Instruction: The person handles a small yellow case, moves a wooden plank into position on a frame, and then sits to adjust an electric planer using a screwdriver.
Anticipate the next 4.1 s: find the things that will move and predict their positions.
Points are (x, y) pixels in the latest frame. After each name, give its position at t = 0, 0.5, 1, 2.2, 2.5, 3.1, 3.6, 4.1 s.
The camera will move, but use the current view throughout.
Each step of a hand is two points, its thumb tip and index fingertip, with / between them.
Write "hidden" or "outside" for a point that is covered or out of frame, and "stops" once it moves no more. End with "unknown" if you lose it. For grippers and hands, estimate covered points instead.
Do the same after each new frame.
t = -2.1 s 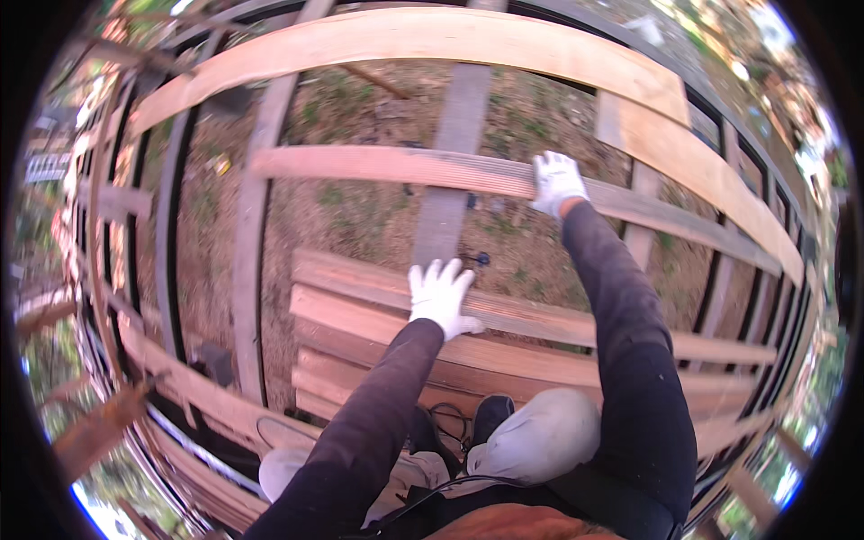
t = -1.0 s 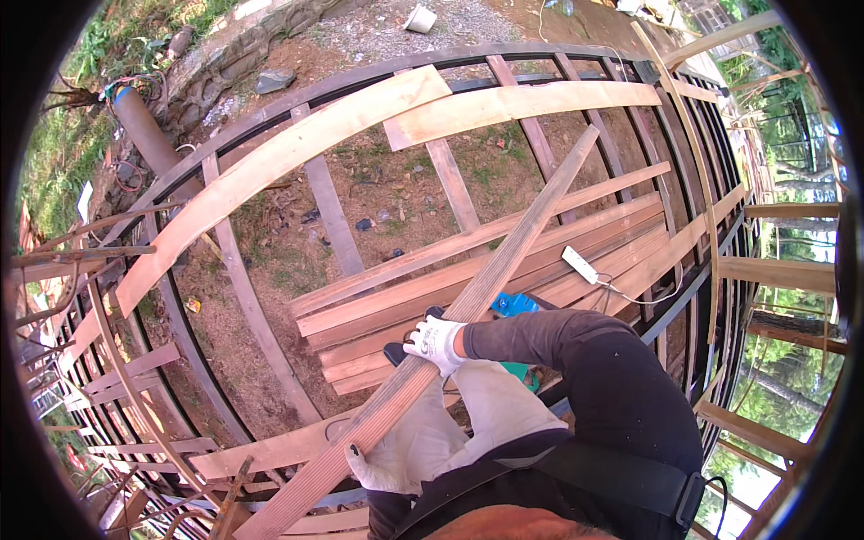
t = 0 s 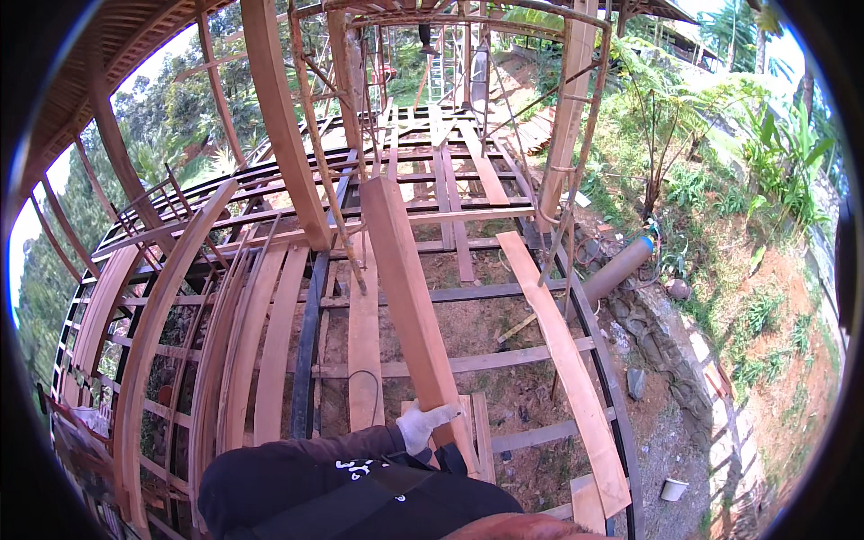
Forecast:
long reddish wooden plank: (427, 358) (411, 348) (415, 344) (298, 255) (282, 232) (248, 209) (243, 181) (263, 154)
left hand: (452, 411)/(454, 401) (433, 360)/(425, 356) (410, 342)/(392, 338) (284, 237)/(285, 244) (272, 215)/(269, 225) (242, 196)/(243, 205) (240, 180)/(247, 185) (259, 164)/(263, 165)
right hand: (472, 467)/(486, 448) (472, 456)/(481, 440) (434, 435)/(444, 426) (364, 343)/(375, 354) (330, 297)/(339, 306) (275, 249)/(287, 259) (247, 201)/(256, 217) (264, 188)/(271, 198)

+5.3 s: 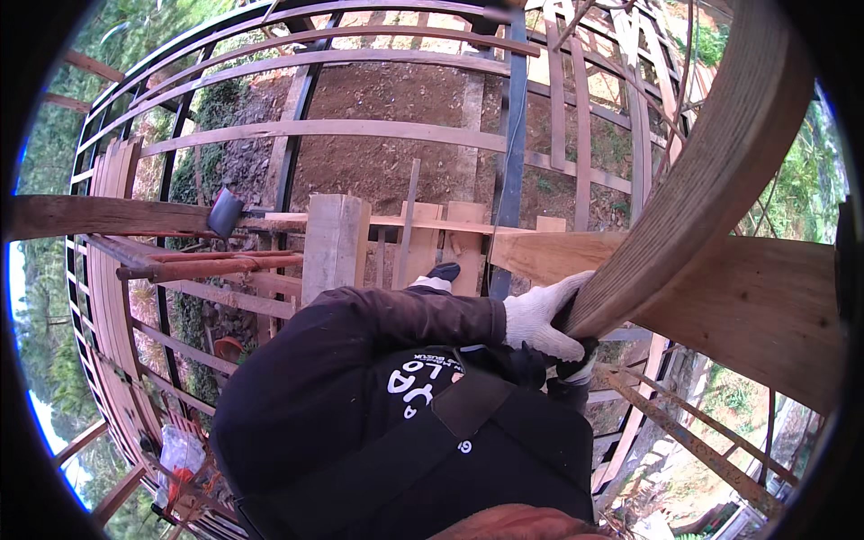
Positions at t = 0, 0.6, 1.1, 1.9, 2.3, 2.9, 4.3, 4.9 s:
long reddish wooden plank: (668, 236) (646, 209) (631, 27) outside outside (730, 4) outside (704, 15)
left hand: (578, 345)/(595, 269) (563, 353)/(569, 285) (597, 186)/(597, 165) (579, 143)/(579, 82) (518, 187)/(510, 158) (445, 164)/(441, 129) (643, 49)/(622, 42) (572, 128)/(576, 147)
right hand: (584, 317)/(569, 301) (569, 307)/(555, 292) (555, 242)/(570, 217) (607, 105)/(630, 98) (647, 21)/(662, 19) (686, 16)/(681, 13) (514, 83)/(527, 68) (615, 99)/(610, 91)

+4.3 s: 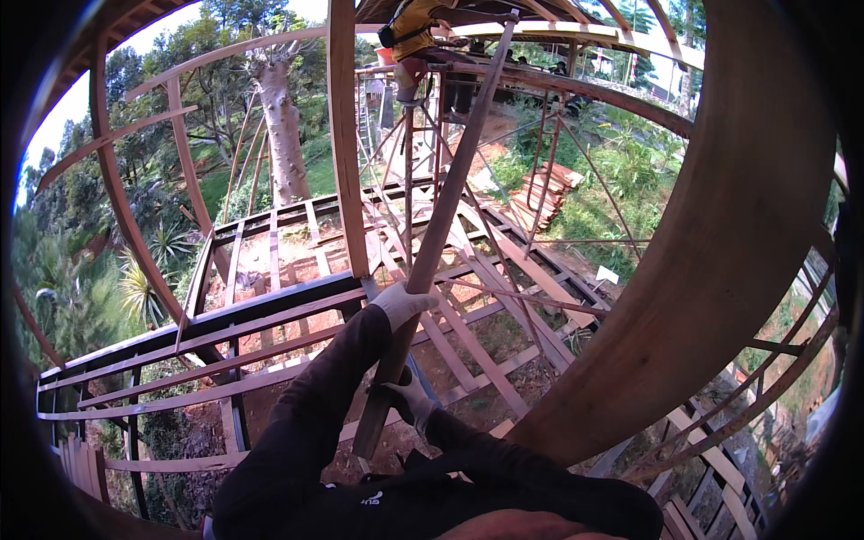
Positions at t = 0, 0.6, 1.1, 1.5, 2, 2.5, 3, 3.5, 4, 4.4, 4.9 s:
long reddish wooden plank: (439, 229) (457, 226) (441, 198) (481, 172) hidden hidden hidden hidden hidden hidden hidden
left hand: (437, 302)/(425, 302) (434, 388)/(448, 393) (432, 307)/(446, 316) (460, 285)/(473, 300) (449, 480)/(442, 476) (553, 536)/(544, 533) outside outside outside outside outside
right hand: (380, 385)/(383, 365) (449, 342)/(444, 338) (484, 498)/(487, 494) outside outside outside outside outside unknown

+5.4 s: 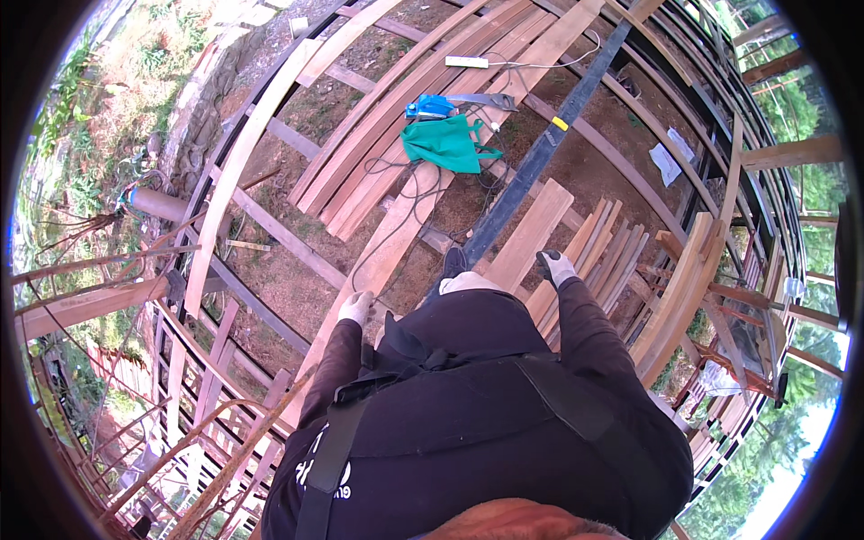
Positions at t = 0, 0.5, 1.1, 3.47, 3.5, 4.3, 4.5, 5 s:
blue electric planer: (429, 108) (429, 108) (429, 108) (451, 96) (454, 97) (482, 167) (494, 159) (498, 155)
left hand: (369, 291)/(371, 294) (442, 214)/(432, 218) (510, 160)/(499, 166) (457, 111)/(461, 107) (460, 114)/(462, 107) (491, 168)/(479, 154) (500, 159)/(487, 148) (493, 148)/(479, 141)
right hand: (538, 253)/(538, 254) (554, 261)/(554, 276) (599, 169)/(597, 172) (480, 112)/(465, 101) (483, 113)/(468, 103) (502, 178)/(493, 178) (507, 169)/(498, 164) (504, 156)/(492, 152)

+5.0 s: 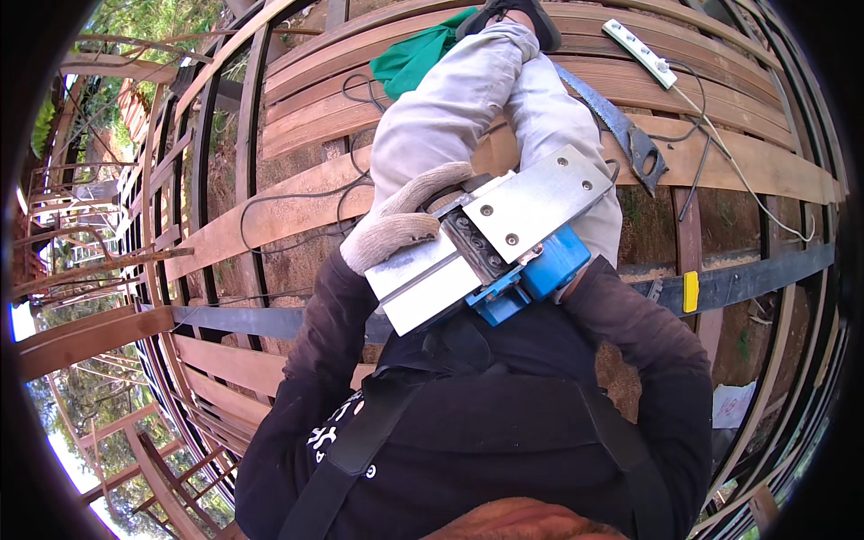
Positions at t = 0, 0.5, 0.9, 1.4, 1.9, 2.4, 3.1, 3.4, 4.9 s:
blue electric planer: (486, 246) (501, 210) (501, 189) (505, 198) (520, 209) (520, 213) (519, 210) (512, 209) (495, 187)
slotted metal blade plate: hidden hidden hidden hidden (649, 304) (648, 300) (653, 307) (665, 318) (510, 193)
left hand: (436, 230)/(455, 174) (464, 203)/(477, 157) (481, 191)/(489, 153) (481, 195)/(485, 156) (467, 186)/(482, 152) (474, 189)/(478, 159) (459, 195)/(467, 164) (447, 198)/(460, 172) (463, 200)/(482, 179)
right hand: (493, 261)/(476, 226) (536, 250)/(521, 230) (597, 244)/(586, 207) (585, 219)/(600, 166) (694, 320)/(695, 316) (639, 311)/(662, 308) (657, 317)/(663, 313) (674, 314)/(676, 306) (558, 231)/(552, 207)

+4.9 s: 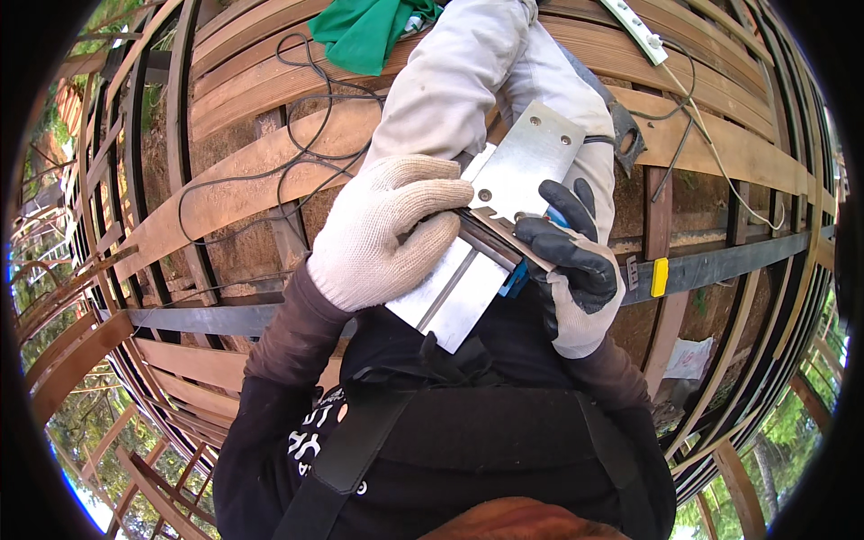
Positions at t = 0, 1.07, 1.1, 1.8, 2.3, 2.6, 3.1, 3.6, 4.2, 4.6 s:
blue electric planer: (489, 229) (490, 239) (492, 237) (409, 211) (532, 182) (542, 167) (561, 169) (561, 169) (546, 159) (549, 162)
slotted metal blade plate: (502, 224) (536, 78) (535, 79) (592, 271) (653, 262) (594, 160) (567, 124) (590, 136) (569, 132) (593, 130)
left hand: (436, 220)/(461, 192) (457, 364)/(406, 235) (460, 360)/(407, 235) (295, 120)/(306, 64) (511, 48)/(519, 30) (535, 66)/(538, 47) (561, 158)/(556, 145) (559, 124)/(567, 106) (484, 157)/(500, 125) (497, 170)/(508, 134)
right hand: (552, 264)/(549, 235) (576, 88)/(561, 78) (572, 89)/(559, 81) (621, 295)/(616, 272) (662, 293)/(666, 265) (602, 220)/(611, 188) (567, 207)/(566, 170) (612, 160)/(595, 123) (612, 158)/(598, 133) (623, 155)/(606, 142)

